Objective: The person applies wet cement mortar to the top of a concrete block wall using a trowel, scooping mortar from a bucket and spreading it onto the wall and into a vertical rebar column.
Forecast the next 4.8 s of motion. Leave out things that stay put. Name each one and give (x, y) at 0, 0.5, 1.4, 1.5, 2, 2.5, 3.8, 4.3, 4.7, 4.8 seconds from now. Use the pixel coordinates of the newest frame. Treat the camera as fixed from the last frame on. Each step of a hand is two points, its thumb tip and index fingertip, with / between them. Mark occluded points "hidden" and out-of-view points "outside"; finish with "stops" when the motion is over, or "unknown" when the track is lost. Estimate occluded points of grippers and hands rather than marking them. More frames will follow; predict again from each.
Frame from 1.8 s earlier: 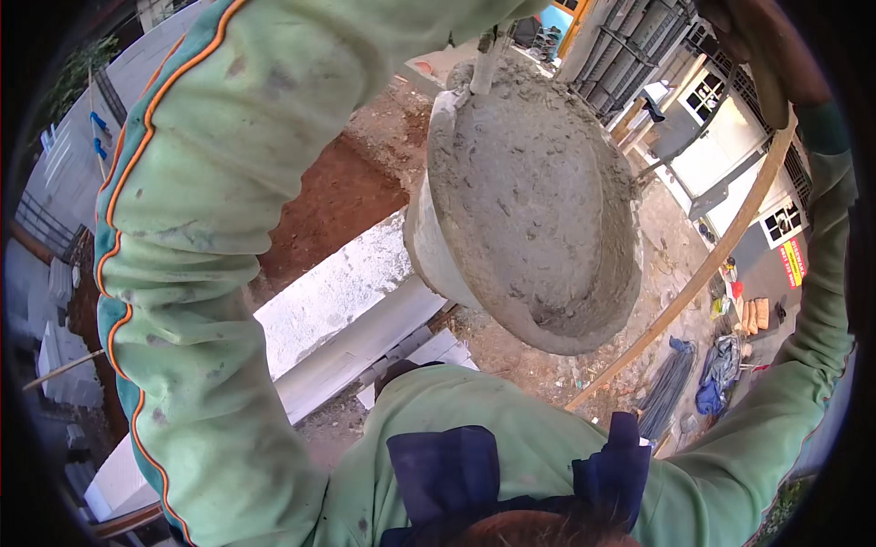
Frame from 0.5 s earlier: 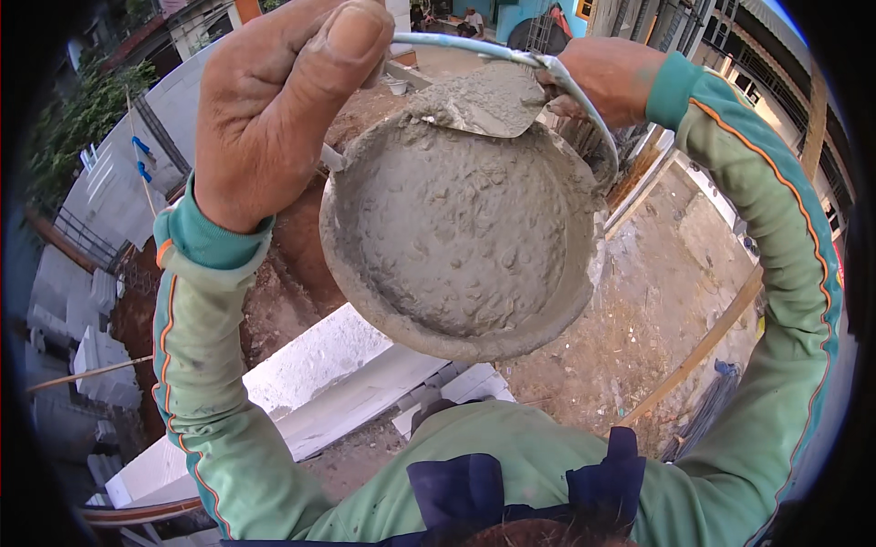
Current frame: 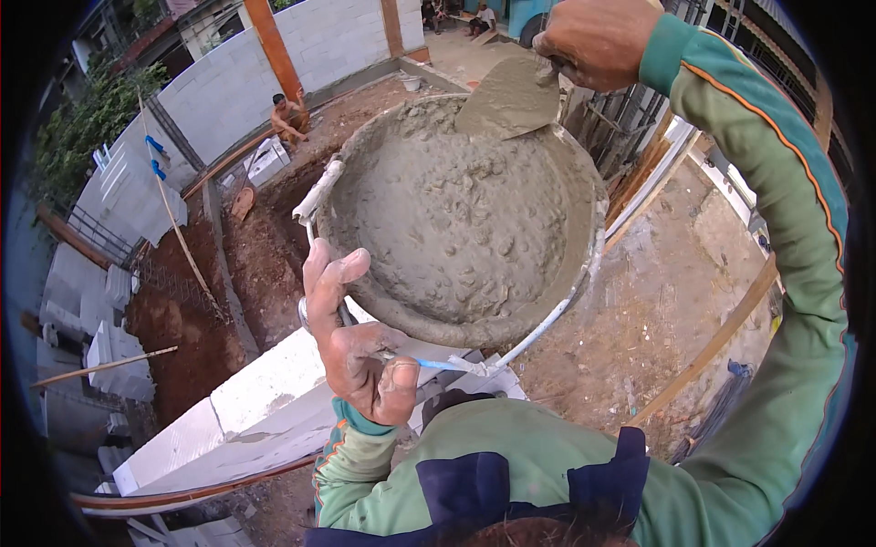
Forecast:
mortar bucket with wire handle: (458, 219) (452, 219) (478, 215) (470, 214) (479, 215) (454, 215) (475, 218) (472, 219) (464, 222) (473, 216)
wooden-handled trowel: (523, 90) (526, 175) (736, 226) (726, 203) (721, 136) (503, 121) (729, 227) (658, 151) (677, 224) (656, 242)
left hand: (426, 360)/(395, 329) (439, 367)/(407, 336) (386, 363)/(384, 343) (362, 381)/(358, 364) (396, 369)/(392, 345) (434, 392)/(412, 349) (392, 376)/(378, 341) (381, 376)/(377, 352) (369, 372)/(358, 340) (384, 370)/(371, 330)
right hand: (571, 63)/(581, 49) (562, 164)/(579, 150) (781, 234)/(781, 240) (773, 204)/(767, 208) (757, 134)/(769, 128) (550, 99)/(548, 83) (778, 232)/(774, 237) (696, 140)/(699, 136) (679, 249)/(677, 259) (651, 259)/(646, 265)

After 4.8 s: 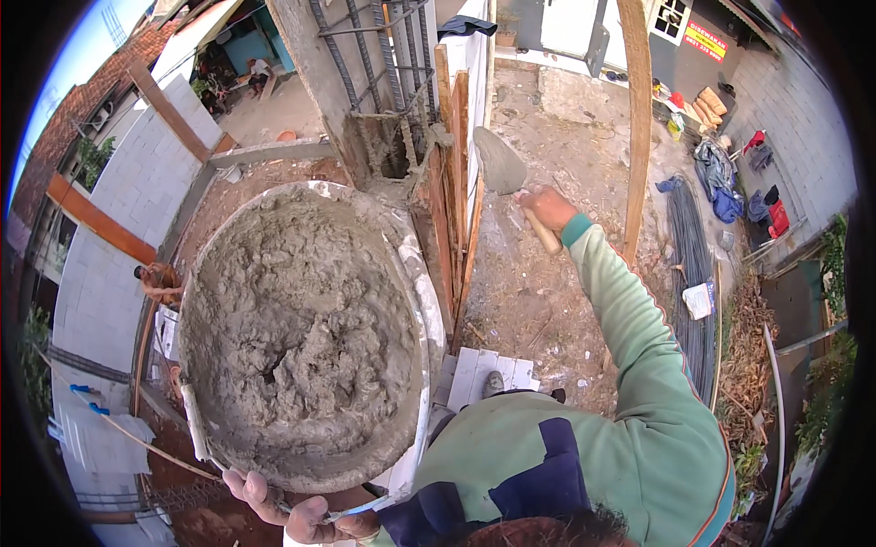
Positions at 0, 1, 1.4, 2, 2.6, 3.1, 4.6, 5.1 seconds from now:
mortar bucket with wire handle: (308, 336) (310, 339) (312, 338) (305, 343) (282, 367) (278, 373) (303, 349) (280, 365)
wooden-handled trowel: (509, 175) (493, 165) (479, 154) (512, 101) (246, 256) (335, 237) (415, 20) (285, 249)
left hand: (347, 515)/(314, 491) (345, 520)/(316, 498) (350, 511)/(320, 497) (371, 521)/(331, 500) (393, 499)/(353, 482) (395, 506)/(357, 485) (383, 506)/(346, 493) (399, 485)/(359, 480)
right hand: (515, 194)/(516, 202) (501, 185)/(495, 196) (490, 163)/(492, 179) (550, 184)/(552, 165) (275, 207)/(261, 198) (351, 222)/(367, 201) outside (321, 215)/(310, 199)

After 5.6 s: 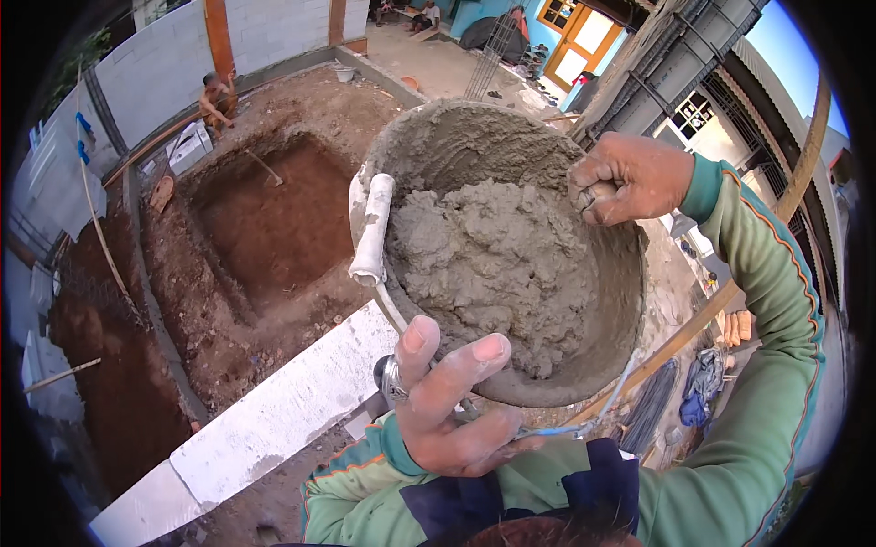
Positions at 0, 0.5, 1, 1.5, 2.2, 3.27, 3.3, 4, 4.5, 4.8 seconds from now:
mortar bucket with wire handle: (501, 253) (524, 250) (502, 257) (490, 256) (508, 259) (529, 254) (529, 252) (460, 262) (476, 252) (472, 254)
wooden-handled trowel: (578, 208) (653, 202) (700, 231) (698, 170) (557, 237) (669, 213) (681, 219) (633, 186) (621, 259) (632, 213)
left hand: (534, 443)/(508, 415) (495, 455)/(466, 417) (450, 433)/(436, 421) (449, 450)/(424, 430) (533, 444)/(506, 411) (509, 446)/(479, 406) (501, 448)/(473, 408) (352, 420)/(293, 362) (373, 403)/(360, 381) (364, 405)/(362, 389)
right hand: (603, 213)/(611, 199) (696, 221)/(687, 213) (737, 241)/(735, 243) (732, 176)/(738, 174) (602, 229)/(603, 211) (722, 227)/(713, 230) (733, 233)/(724, 236) (656, 179)/(659, 178) (622, 283)/(618, 285) (626, 247)/(628, 246)

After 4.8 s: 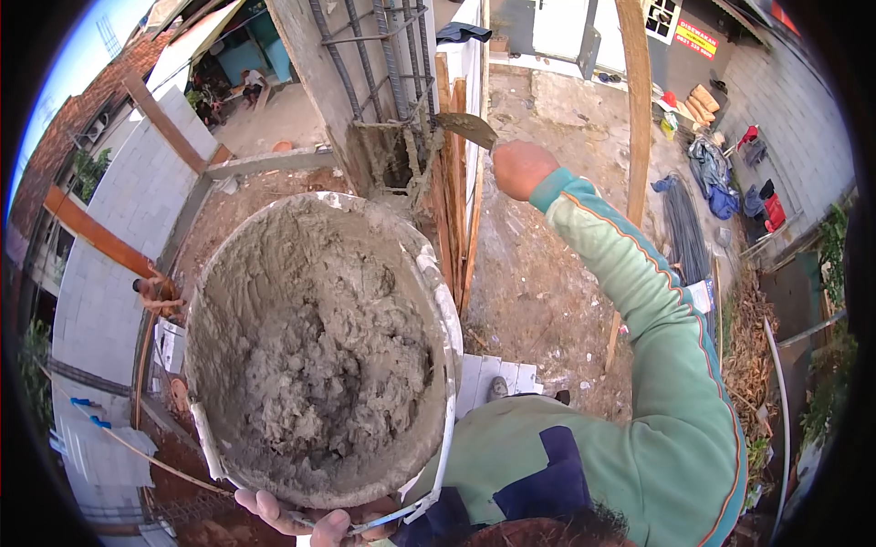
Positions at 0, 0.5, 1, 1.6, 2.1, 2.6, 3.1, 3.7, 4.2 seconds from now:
mortar bucket with wire handle: (322, 350) (323, 348) (322, 359) (280, 399) (278, 401) (294, 380) (323, 352) (313, 357) (286, 393)
wooden-handled trowel: (479, 134) (468, 164) (393, 106) (300, 296) (367, 252) (426, 156) (529, 94) (477, 26) (290, 268)
left hand: (325, 509)/(301, 510) (352, 510)/(329, 508) (421, 524)/(359, 507) (401, 507)/(349, 500) (408, 521)/(355, 513) (382, 525)/(340, 505) (375, 512)/(331, 515) (395, 512)/(348, 509) (414, 515)/(357, 511)
right hand: (499, 172)/(504, 165) (482, 197)/(495, 189) (503, 114)/(494, 73) (312, 282)/(299, 265) (380, 255)/(388, 234) (485, 113)/(485, 129) (556, 72)/(571, 74) outside (316, 226)/(310, 218)

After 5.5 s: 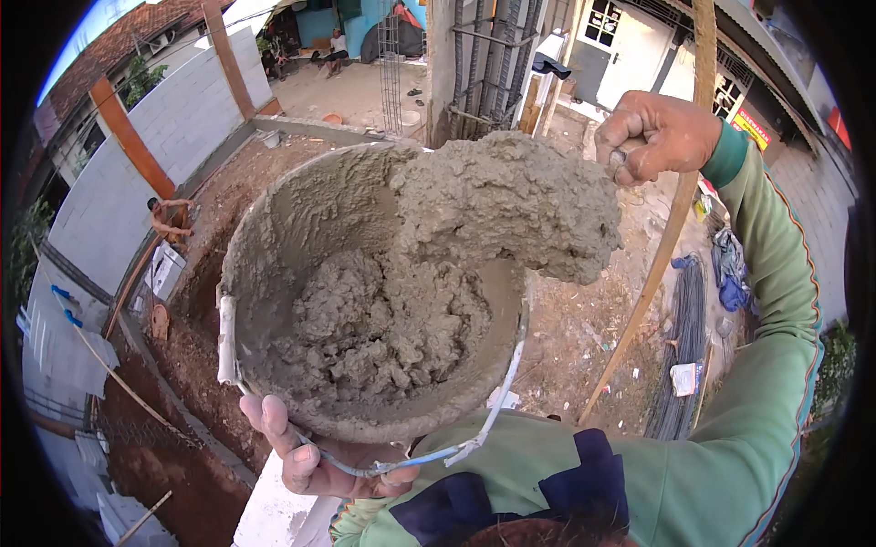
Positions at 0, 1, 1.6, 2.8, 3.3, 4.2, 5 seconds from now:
mortar bucket with wire handle: (374, 291) (382, 285) (385, 286) (394, 286) (394, 283) (371, 293) (345, 326)
wooden-handled trowel: (561, 198) (596, 98) (545, 206) (541, 176) (521, 220) (529, 178) (317, 188)
left hand: (404, 467)/(303, 449) (323, 478)/(258, 436) (383, 489)/(324, 437) (373, 473)/(339, 439) (374, 476)/(334, 438) (352, 503)/(309, 452) (412, 484)/(253, 414)
right hand: (638, 174)/(622, 181) (636, 88)/(644, 87) (546, 225)/(544, 230) (549, 210)/(561, 213) (531, 237)/(522, 240) (543, 224)/(546, 223) (361, 110)/(372, 97)

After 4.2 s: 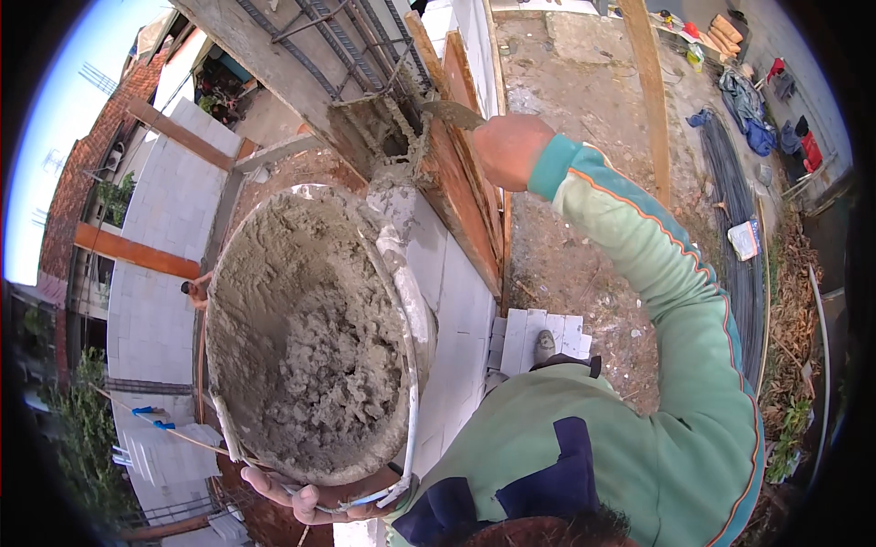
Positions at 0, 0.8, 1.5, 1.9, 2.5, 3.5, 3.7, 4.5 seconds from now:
mortar bucket with wire handle: (318, 335) (298, 378) (302, 364) (343, 328) (564, 292) (553, 336) (557, 335) (561, 341)
wooden-handled trowel: (463, 119) (233, 274) (352, 114) (440, 149) (643, 255) (576, 349) (562, 322) (556, 370)
left hand: (346, 516)/(305, 482) (371, 504)/(278, 456) (319, 514)/(265, 427) (268, 470)/(239, 424) (512, 334)/(503, 306) (520, 333)/(519, 332) (526, 333)/(524, 330) (531, 353)/(532, 349)
right hand: (500, 162)/(506, 158) (211, 205)/(211, 188) (392, 135)/(413, 124) (437, 230)/(434, 189) (623, 297)/(634, 280) (577, 358)/(576, 361) (556, 337)/(559, 337) (552, 376)/(557, 373)

